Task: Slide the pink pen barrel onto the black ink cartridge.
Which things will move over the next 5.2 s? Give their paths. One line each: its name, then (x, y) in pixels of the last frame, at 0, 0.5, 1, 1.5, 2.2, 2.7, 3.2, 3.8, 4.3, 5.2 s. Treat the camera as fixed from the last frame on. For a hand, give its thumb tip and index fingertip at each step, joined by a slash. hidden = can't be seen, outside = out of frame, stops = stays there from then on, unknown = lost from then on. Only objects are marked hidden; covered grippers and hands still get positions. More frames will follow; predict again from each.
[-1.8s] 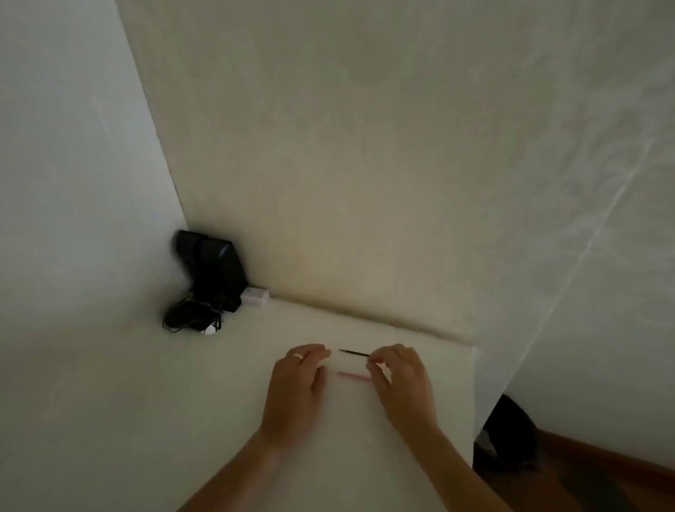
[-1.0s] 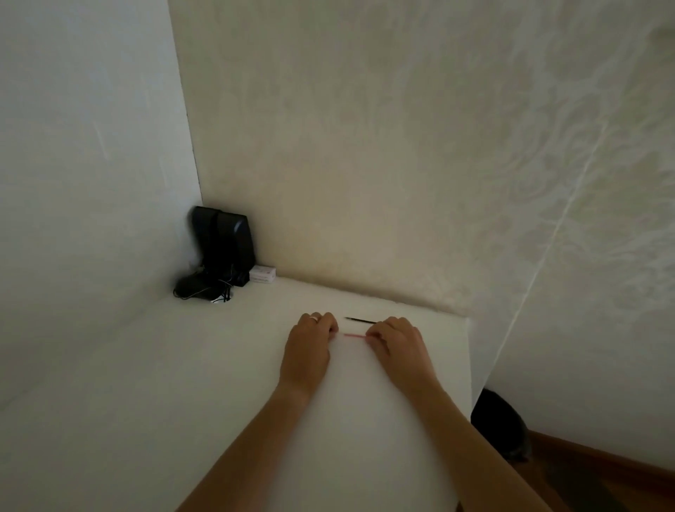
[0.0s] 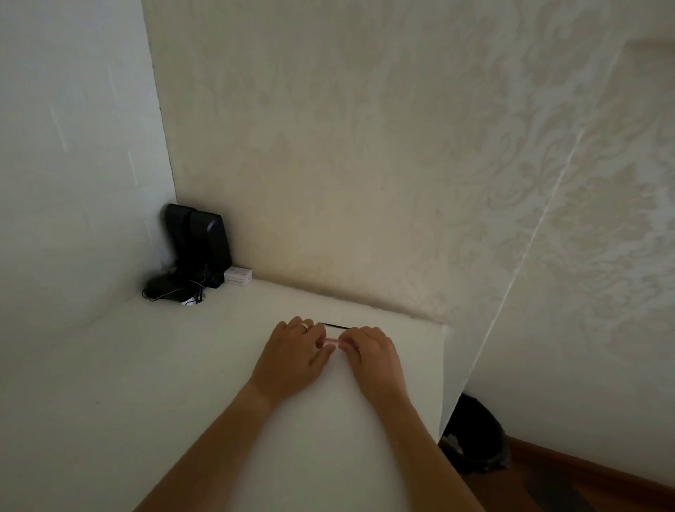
clear pen barrel: (330, 341) (316, 346) (321, 338) (319, 338) (316, 338) (325, 340) (319, 326) (305, 330) (307, 335) (314, 336)
red ink cartridge: (332, 341) (318, 346) (327, 339) (325, 338) (323, 339) (329, 340) (325, 329) hidden hidden hidden
small black pen end cap: hidden hidden hidden hidden hidden hidden (290, 308) (335, 336) (339, 337) (345, 339)
clear pen cap: hidden hidden (354, 342) (378, 342) hidden hidden hidden hidden hidden hidden
left hand: (327, 340)/(317, 345) (335, 341)/(294, 360) (316, 335)/(307, 344) (309, 335)/(319, 335) (307, 337)/(317, 333) (314, 333)/(325, 333) (296, 313)/(300, 309) (319, 333)/(331, 328) (327, 334)/(330, 335) (319, 337)/(336, 339)
right hand: (345, 340)/(343, 342) (339, 347)/(336, 348) (357, 340)/(357, 343) (389, 353)/(383, 344) (380, 344)/(377, 346) (343, 341)/(343, 337) (344, 337)/(346, 338) (350, 331)/(348, 338) (346, 334)/(346, 347) (353, 332)/(351, 347)

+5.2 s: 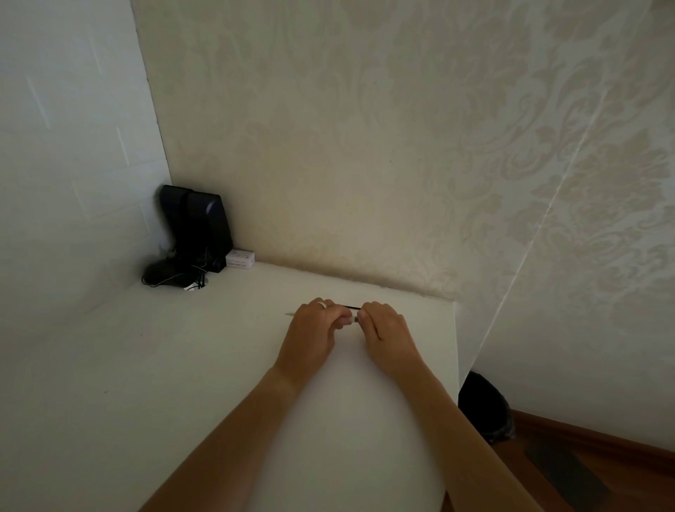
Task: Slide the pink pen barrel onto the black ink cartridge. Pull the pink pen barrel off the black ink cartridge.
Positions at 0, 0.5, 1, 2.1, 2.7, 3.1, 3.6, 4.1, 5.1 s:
small black pen end cap: (358, 319) (354, 312) (352, 318) (353, 317) (353, 317) (355, 317) (360, 314) (388, 299) (390, 302)
left hand: (330, 318)/(347, 319) (320, 318)/(340, 318) (324, 318)/(337, 325) (321, 319)/(337, 323) (320, 321)/(338, 324) (322, 320)/(339, 323) (336, 318)/(345, 310) (325, 308)/(335, 309) (331, 314)/(340, 313)
right hand: (365, 312)/(363, 327) (360, 315)/(359, 324) (360, 315)/(359, 326) (360, 317)/(359, 320) (359, 316)/(359, 320) (361, 316)/(358, 320) (364, 317)/(361, 316) (393, 303)/(387, 299) (408, 303)/(396, 299)

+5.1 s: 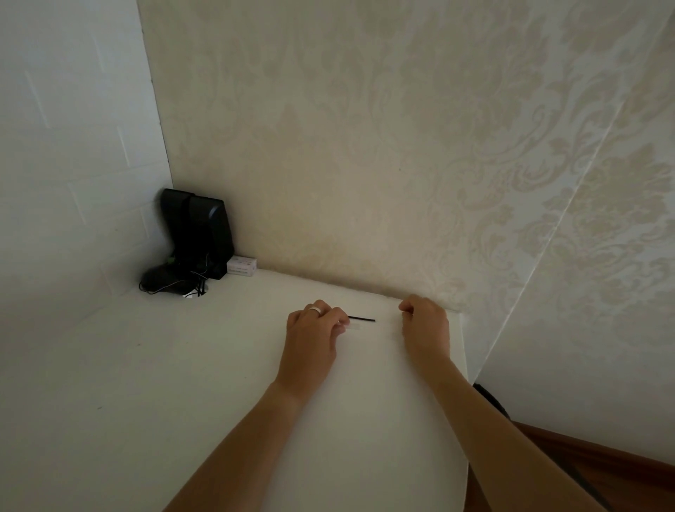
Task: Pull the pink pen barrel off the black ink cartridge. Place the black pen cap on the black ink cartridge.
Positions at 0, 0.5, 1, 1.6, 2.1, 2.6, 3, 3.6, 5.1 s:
clear pen barrel: (327, 323) (327, 324) (327, 324) (329, 322) (324, 314) (291, 314) (307, 317) (303, 317) (312, 318)
red ink cartridge: hidden hidden hidden hidden (347, 325) (368, 309) (345, 302) stops
black ink cartridge: (358, 319) (352, 319) (351, 319) (351, 319) (351, 319) (351, 319) (351, 319) (339, 321) (336, 322)
left hand: (337, 325)/(346, 324) (335, 328)/(346, 326) (337, 328)/(346, 326) (333, 325)/(347, 324) (312, 325)/(337, 315) (288, 339)/(306, 318) (305, 334)/(325, 325) (299, 337)/(318, 322) (313, 322)/(325, 314)
right hand: (414, 314)/(402, 309) (395, 320)/(386, 317) (404, 316)/(399, 313) (384, 327)/(382, 324) (364, 329)/(359, 330) (420, 333)/(408, 324) (392, 312)/(381, 309) (366, 320)/(357, 320) (350, 323)/(344, 308)

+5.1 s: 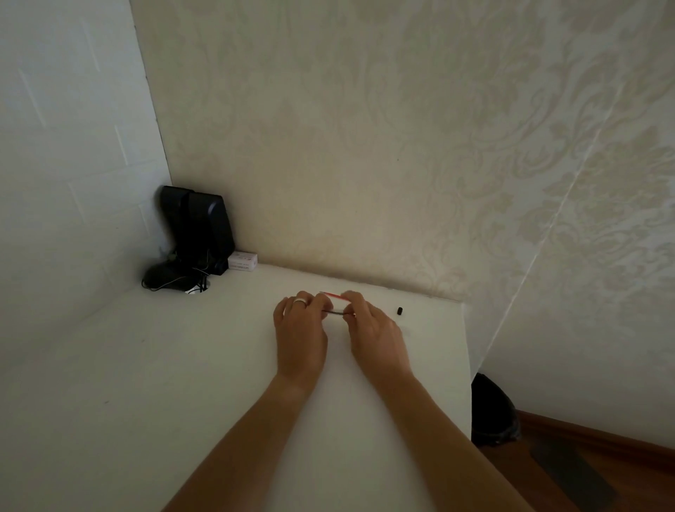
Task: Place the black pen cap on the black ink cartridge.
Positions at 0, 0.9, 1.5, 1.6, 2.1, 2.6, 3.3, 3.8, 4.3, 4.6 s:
small black pen end cap: (400, 311) (400, 311) (387, 302) (385, 301) (356, 312) stops
left hand: (314, 314)/(327, 306) (325, 311)/(334, 306) (322, 308)/(333, 309) (322, 308)/(332, 308) (326, 311)/(339, 307) stops
right hand: (352, 314)/(345, 300) (363, 307)/(360, 311) (401, 311)/(394, 310) (384, 304)/(381, 302) (358, 316)/(356, 312) (358, 306)/(362, 320) (364, 305)/(365, 320) stops

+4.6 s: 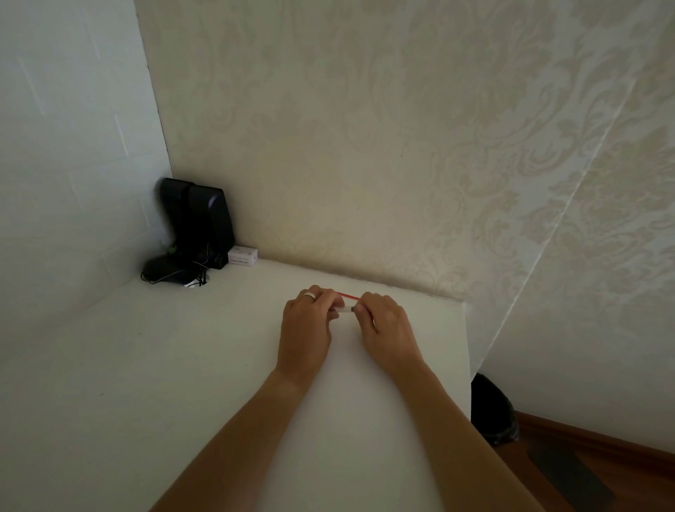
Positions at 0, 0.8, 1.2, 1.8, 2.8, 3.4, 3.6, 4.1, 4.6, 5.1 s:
clear pen barrel: (320, 308) (320, 308) (320, 310) (317, 292) (311, 298) (319, 301) (323, 303) (327, 305) (331, 309) (341, 309)
black ink cartridge: hidden hidden hidden (314, 293) (321, 300) (329, 305) (334, 306) (337, 307) (340, 311) (347, 310)
small black pen end cap: (353, 309) (354, 308) (354, 310) (343, 279) (277, 290) (285, 292) (289, 292) (292, 295) (296, 297) (304, 305)
clear pen cap: hidden hidden hidden hidden hidden (359, 312) (361, 314) (361, 314) (362, 317) (377, 313)
left hand: (325, 315)/(340, 307) (321, 318)/(336, 306) (325, 318)/(334, 314) (329, 289)/(328, 286) (301, 292)/(287, 281) (309, 294)/(296, 285) (314, 295)/(302, 286) (303, 295)/(306, 295) (306, 298)/(309, 301) (315, 305)/(320, 304)
right hand: (364, 305)/(365, 319) (364, 304)/(364, 318) (363, 304)/(364, 321) (402, 314)/(396, 320) (390, 323)/(386, 315) (360, 315)/(357, 309) (360, 314)/(356, 309) (364, 313)/(358, 308) (366, 317)/(361, 316) (377, 313)/(372, 309)

